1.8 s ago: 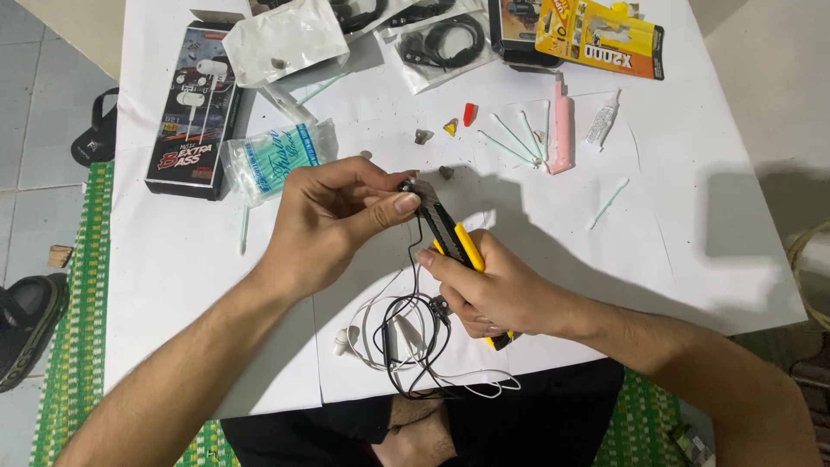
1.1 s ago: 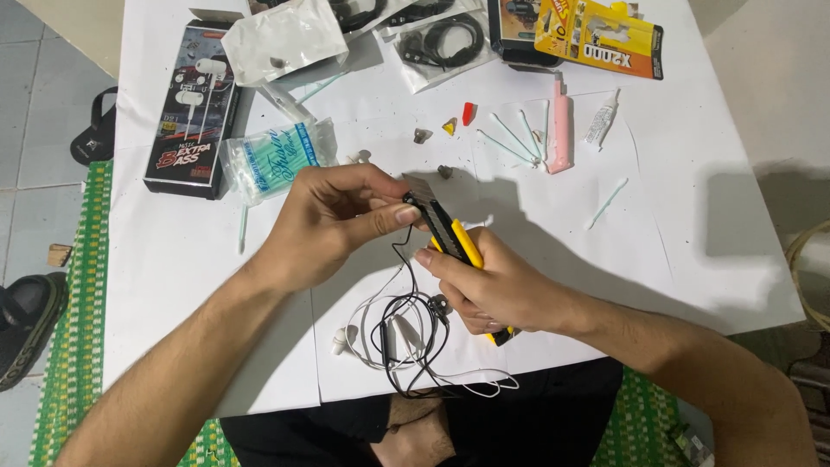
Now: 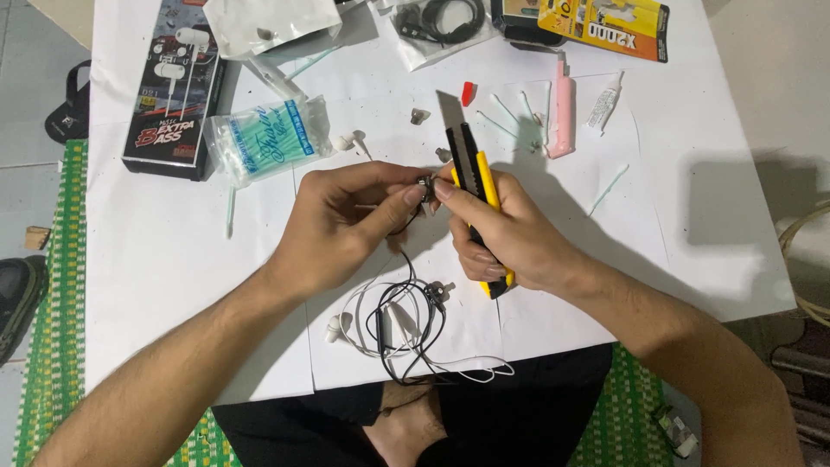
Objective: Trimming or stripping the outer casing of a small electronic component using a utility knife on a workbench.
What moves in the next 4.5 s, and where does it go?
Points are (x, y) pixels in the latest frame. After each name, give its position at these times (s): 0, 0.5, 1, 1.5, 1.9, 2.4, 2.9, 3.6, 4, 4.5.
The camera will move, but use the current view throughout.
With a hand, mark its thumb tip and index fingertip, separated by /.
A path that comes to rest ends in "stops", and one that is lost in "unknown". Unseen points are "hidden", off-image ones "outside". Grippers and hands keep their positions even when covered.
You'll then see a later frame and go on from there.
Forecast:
yellow and black utility knife: (475, 193) (475, 191) (481, 188) (465, 226) (464, 229) (465, 231) (462, 233) stops
black wired earphones: (425, 188) (425, 184) (415, 179) (405, 160) (399, 154) (397, 152) (397, 158) stops
left hand: (420, 198)/(436, 177) (416, 197)/(436, 173) (410, 188)/(432, 174) (397, 181)/(407, 161) (392, 176)/(394, 165) (388, 175)/(398, 158) (394, 177)/(392, 172) (401, 184)/(390, 186) (394, 181)/(399, 186) (394, 178)/(405, 143)
right hand: (436, 188)/(441, 201) (436, 188)/(439, 200) (438, 190)/(452, 208) (420, 216)/(487, 275) (417, 221)/(488, 280) (417, 224)/(489, 283) (420, 228)/(394, 247) (413, 227)/(481, 283) (421, 233)/(457, 278) (424, 224)/(461, 268)

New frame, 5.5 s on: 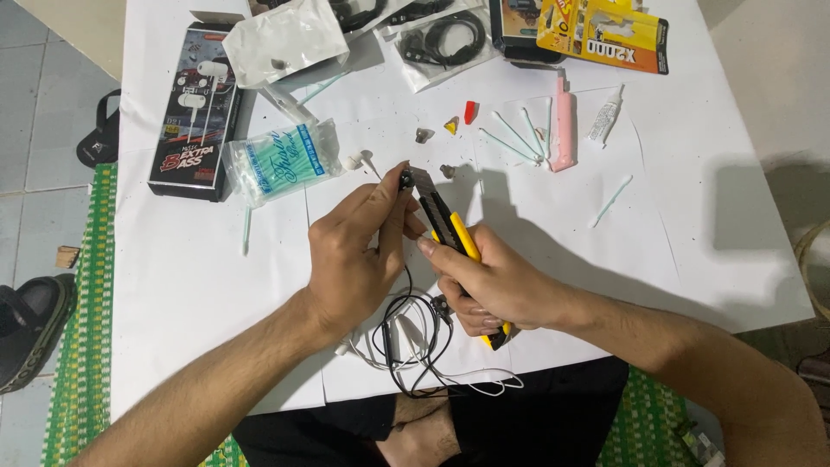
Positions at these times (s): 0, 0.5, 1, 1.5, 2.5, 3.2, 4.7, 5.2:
black wired earphones: (406, 180) (406, 182) (407, 181) (406, 185) (411, 184) (409, 185) (411, 196) (403, 182)
left hand: (398, 200)/(404, 166) (399, 200)/(406, 168) (414, 196)/(418, 167) (408, 187)/(410, 164) (410, 185)/(414, 164) (410, 186)/(421, 162) (417, 204)/(419, 184) (406, 187)/(410, 174)
right hand: (425, 245)/(460, 289) (425, 246)/(460, 289) (427, 243)/(457, 278) (425, 243)/(462, 283) (422, 243)/(472, 294) (421, 243)/(475, 300) (418, 250)/(479, 309) (416, 249)/(479, 307)

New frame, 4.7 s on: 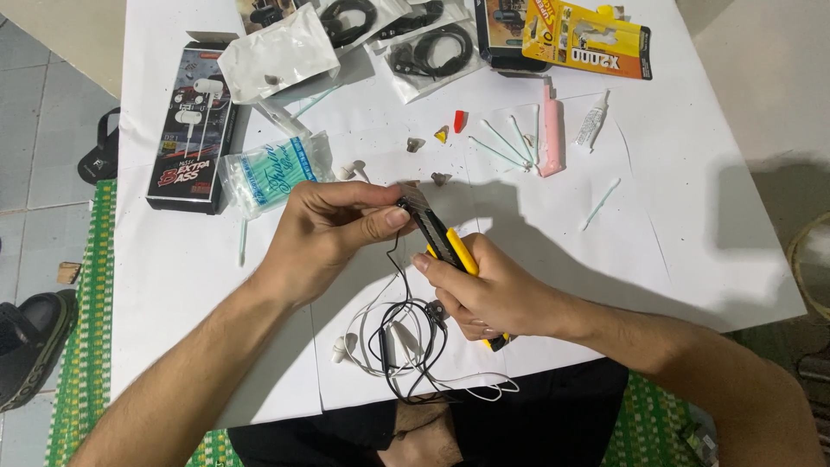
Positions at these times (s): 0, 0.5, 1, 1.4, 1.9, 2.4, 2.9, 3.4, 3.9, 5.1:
black wired earphones: (403, 205) (395, 191) (399, 202) (399, 214) (388, 195) (395, 194) (399, 194) (404, 200) (403, 208) (396, 186)
left hand: (409, 213)/(410, 193) (397, 196)/(402, 183) (410, 215)/(410, 201) (412, 228)/(411, 212) (390, 203)/(397, 182) (393, 196)/(397, 184) (400, 200)/(405, 196) (412, 209)/(409, 207) (415, 221)/(412, 209) (390, 192)/(395, 191)

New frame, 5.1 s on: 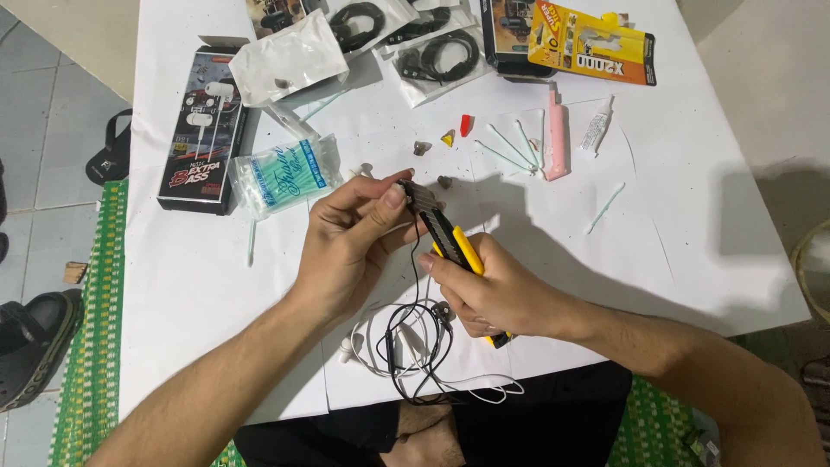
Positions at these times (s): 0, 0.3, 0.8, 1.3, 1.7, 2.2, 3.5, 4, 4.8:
black wired earphones: (403, 188) (407, 191) (412, 192) (412, 203) (410, 208) (408, 202) (405, 189) (411, 193) (415, 205)
left hand: (397, 194)/(402, 193) (405, 195)/(407, 200) (418, 202)/(413, 207) (420, 216)/(414, 212) (419, 222)/(413, 211) (413, 214)/(417, 202) (401, 195)/(404, 198) (415, 202)/(415, 207) (422, 216)/(419, 210)

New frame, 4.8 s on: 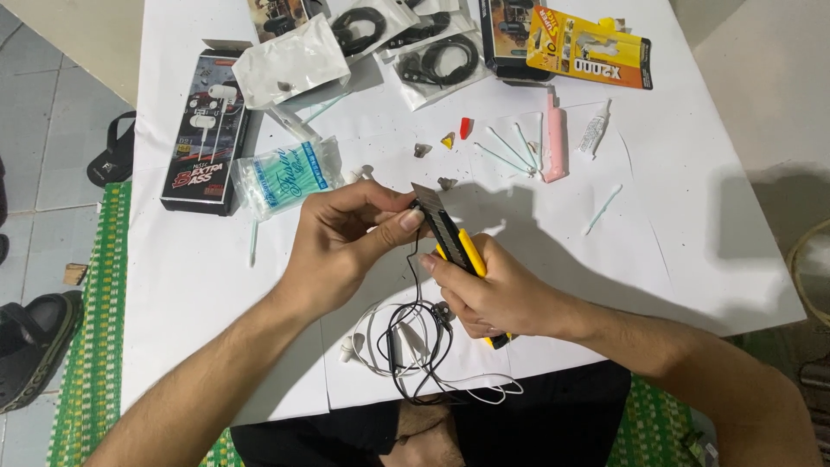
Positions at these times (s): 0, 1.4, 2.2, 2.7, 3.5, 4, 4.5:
yellow and black utility knife: (462, 262) (484, 213) (473, 231) (461, 252) (460, 262) stops
black wired earphones: (416, 206) (432, 216) (420, 236) (403, 214) (393, 205) stops
left hand: (423, 217)/(420, 211) (422, 224)/(430, 216) (408, 215)/(419, 274) (386, 203)/(403, 248) (376, 194)/(400, 239) stops
right hand: (421, 258)/(472, 310) (449, 216)/(436, 214) (439, 238)/(424, 222) (420, 247)/(470, 300) (421, 256)/(478, 298) (419, 263)/(478, 305) (422, 264)/(474, 302)

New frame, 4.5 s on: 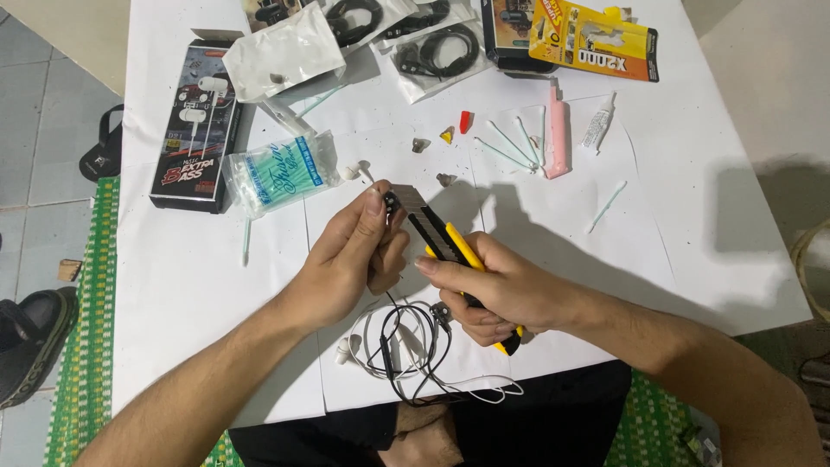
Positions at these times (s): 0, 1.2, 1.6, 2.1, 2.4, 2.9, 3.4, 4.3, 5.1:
black wired earphones: (390, 202) (404, 212) (397, 206) (399, 207) (398, 205) (398, 206) (402, 200) (399, 195) (408, 199)
left hand: (375, 194)/(400, 237) (390, 209)/(411, 258) (388, 200)/(412, 255) (396, 201)/(430, 255) (383, 205)/(417, 252) (388, 219)/(410, 256) (405, 209)/(429, 235) (397, 198)/(407, 175) (410, 211)/(417, 189)

